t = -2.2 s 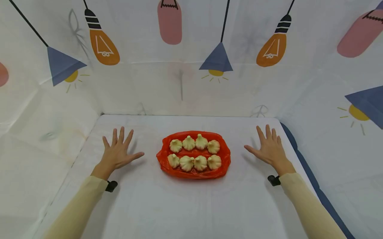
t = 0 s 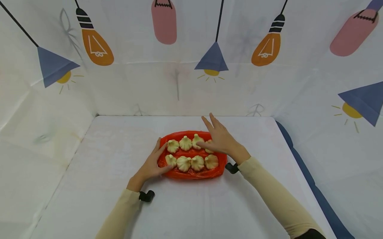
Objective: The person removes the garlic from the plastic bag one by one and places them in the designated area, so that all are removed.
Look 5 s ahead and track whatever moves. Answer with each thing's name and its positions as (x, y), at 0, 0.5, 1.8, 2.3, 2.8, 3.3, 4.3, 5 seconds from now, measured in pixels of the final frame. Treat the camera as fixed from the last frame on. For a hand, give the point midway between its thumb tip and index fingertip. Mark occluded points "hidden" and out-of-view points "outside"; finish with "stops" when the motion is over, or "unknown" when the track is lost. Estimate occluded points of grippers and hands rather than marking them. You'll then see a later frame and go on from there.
right hand: (200, 130) (190, 131) (171, 138) (169, 142) (170, 143) (172, 146) (172, 147) (176, 140)

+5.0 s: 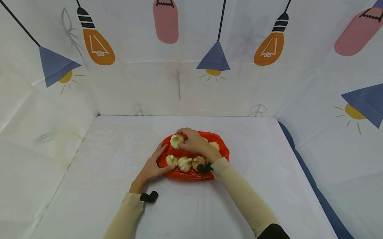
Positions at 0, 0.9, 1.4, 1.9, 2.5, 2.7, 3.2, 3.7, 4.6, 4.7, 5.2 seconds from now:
white garlic bulb: (177, 141) (205, 126) (226, 122) (233, 131) (235, 135) (235, 136) (233, 138) stops
right hand: (177, 141) (208, 126) (230, 123) (237, 130) (239, 135) (240, 136) (239, 138) (238, 138) (240, 132) (240, 130) (228, 122)

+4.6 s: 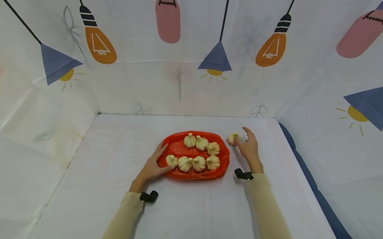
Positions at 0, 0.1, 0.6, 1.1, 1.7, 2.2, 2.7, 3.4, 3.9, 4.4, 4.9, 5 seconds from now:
white garlic bulb: (190, 141) (190, 141) (190, 141) (190, 141) (190, 141) (189, 140) (185, 144) (183, 146) (183, 146) (184, 145) (186, 140) (187, 139)
right hand: (241, 133) (240, 131) (229, 123) (207, 127) (192, 135) (186, 139) (183, 143) (183, 147) (182, 147) (183, 146) (186, 141) (187, 141)

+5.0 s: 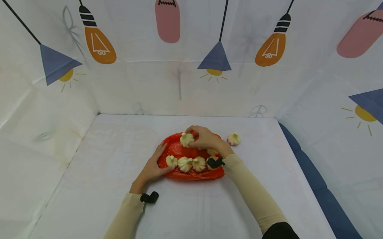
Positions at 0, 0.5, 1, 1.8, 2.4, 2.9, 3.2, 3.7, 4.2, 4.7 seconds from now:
white garlic bulb: (187, 139) (195, 135) (214, 130) (234, 131) (243, 133) (248, 136) (249, 138) stops
right hand: (186, 141) (196, 136) (216, 131) (237, 130) (248, 132) (253, 136) (253, 138) stops

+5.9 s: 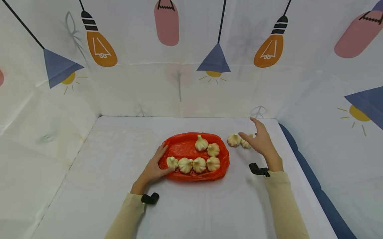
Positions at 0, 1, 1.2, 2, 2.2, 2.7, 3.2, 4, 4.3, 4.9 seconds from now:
right hand: (248, 126) (208, 135) (199, 139) (174, 152) (173, 153) (170, 160) (171, 164) stops

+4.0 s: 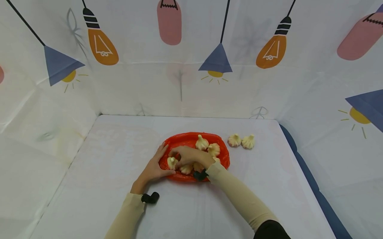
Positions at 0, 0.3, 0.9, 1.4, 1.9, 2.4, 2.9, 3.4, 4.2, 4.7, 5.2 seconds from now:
white garlic bulb: (172, 163) (173, 163) (172, 162) (173, 159) (175, 153) (180, 145) (196, 135) (206, 134) (245, 133) (254, 137) (263, 140)
right hand: (172, 165) (172, 163) (172, 164) (172, 160) (175, 154) (182, 147) (199, 136) (210, 135) (250, 135) (259, 139) (269, 143)

